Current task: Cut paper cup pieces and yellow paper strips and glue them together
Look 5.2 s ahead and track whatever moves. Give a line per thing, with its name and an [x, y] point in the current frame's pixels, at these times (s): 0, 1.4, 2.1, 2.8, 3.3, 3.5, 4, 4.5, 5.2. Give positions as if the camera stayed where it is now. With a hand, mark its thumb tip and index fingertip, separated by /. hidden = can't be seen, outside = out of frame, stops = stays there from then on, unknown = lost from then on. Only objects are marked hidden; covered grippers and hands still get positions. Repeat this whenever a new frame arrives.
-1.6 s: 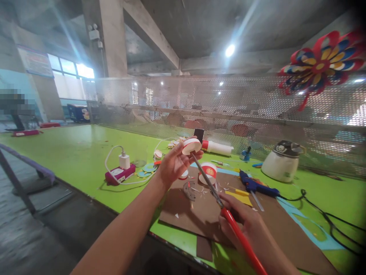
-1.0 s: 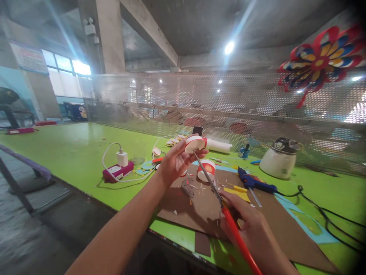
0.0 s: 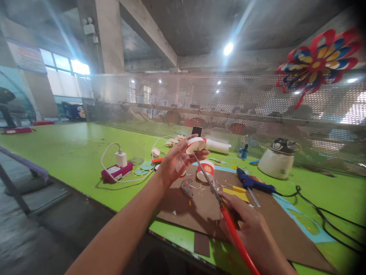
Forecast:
left hand: [187, 142]/[196, 134] [188, 141]/[196, 133] [189, 141]/[196, 133] [190, 141]/[196, 134] [191, 142]/[197, 137] [191, 143]/[198, 137] [192, 143]/[199, 139] [192, 142]/[200, 140] [192, 143]/[201, 142]

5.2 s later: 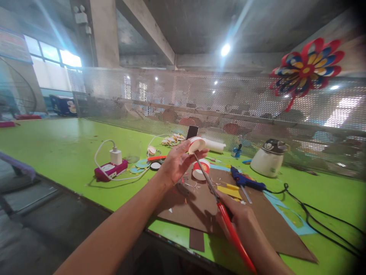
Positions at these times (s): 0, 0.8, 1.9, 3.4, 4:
shallow white and red paper cup base: [197, 146] [180, 138] [211, 170] [219, 178] [207, 161]
large scissors with red and yellow handles: [219, 202] [213, 206] [219, 214] stops
left hand: [189, 141]/[198, 140] [174, 135]/[182, 132] [209, 158]/[219, 172] [221, 172]/[223, 173] [203, 155]/[208, 155]
right hand: [219, 210]/[207, 189] [214, 212]/[209, 204] [218, 183]/[213, 181] [220, 180]/[220, 185] [232, 177]/[227, 171]

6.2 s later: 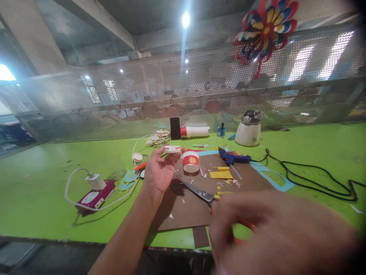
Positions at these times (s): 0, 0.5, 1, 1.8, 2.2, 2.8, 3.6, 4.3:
large scissors with red and yellow handles: [213, 202] [213, 202] [213, 202] [213, 202] [213, 202] [212, 202] [221, 191] [231, 191]
left hand: [165, 148]/[167, 148] [164, 146]/[168, 147] [166, 146]/[170, 147] [169, 148]/[172, 148] [168, 146]/[170, 147] [170, 145]/[172, 143] [171, 144]/[176, 140] [170, 145]/[179, 146]
right hand: [240, 256]/[208, 264] [211, 183]/[198, 183] [211, 186]/[203, 189] [210, 189]/[203, 194] [213, 194]/[207, 194] [219, 211]/[215, 206] [223, 196]/[213, 187] [228, 199]/[220, 184]

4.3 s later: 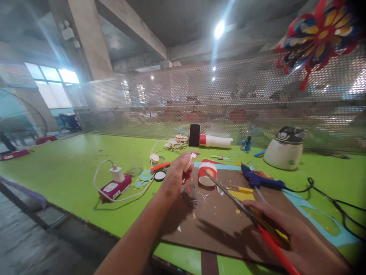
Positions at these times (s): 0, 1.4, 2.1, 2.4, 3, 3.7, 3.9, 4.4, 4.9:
shallow white and red paper cup base: [192, 160] [199, 165] [200, 165] [200, 165] [201, 165] [202, 167] stops
large scissors with red and yellow handles: [255, 221] [253, 229] [254, 232] [254, 231] [256, 231] stops
left hand: [189, 153]/[198, 155] [194, 159]/[202, 165] [196, 159]/[204, 163] [196, 159]/[204, 163] [199, 161]/[203, 165] [200, 160]/[205, 167] [200, 161]/[204, 167] stops
right hand: [250, 231]/[241, 209] [252, 236]/[237, 214] [252, 238]/[236, 216] [254, 240]/[236, 215] [258, 241]/[235, 219] [256, 242]/[235, 224] [254, 241]/[236, 225] [257, 242]/[240, 219] [253, 244]/[238, 221]

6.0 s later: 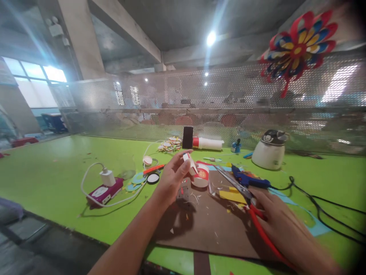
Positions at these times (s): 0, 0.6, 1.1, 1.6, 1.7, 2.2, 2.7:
left hand: [190, 160]/[192, 152] [181, 157]/[186, 145] [186, 158]/[186, 147] [181, 158]/[183, 147] [181, 160]/[183, 148] [177, 162]/[187, 151] [178, 160]/[185, 151]

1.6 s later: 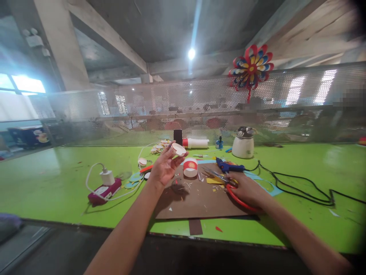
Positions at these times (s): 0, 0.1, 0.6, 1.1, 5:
large scissors with red and yellow handles: [228, 183] [228, 183] [227, 183] [227, 175] [216, 187]
left hand: [173, 149]/[175, 141] [174, 150]/[175, 142] [171, 152]/[178, 144] [172, 151]/[176, 144] [177, 157]/[182, 149]
right hand: [229, 185]/[225, 178] [229, 186]/[224, 179] [228, 185]/[224, 179] [222, 179]/[219, 171] [216, 187]/[214, 196]

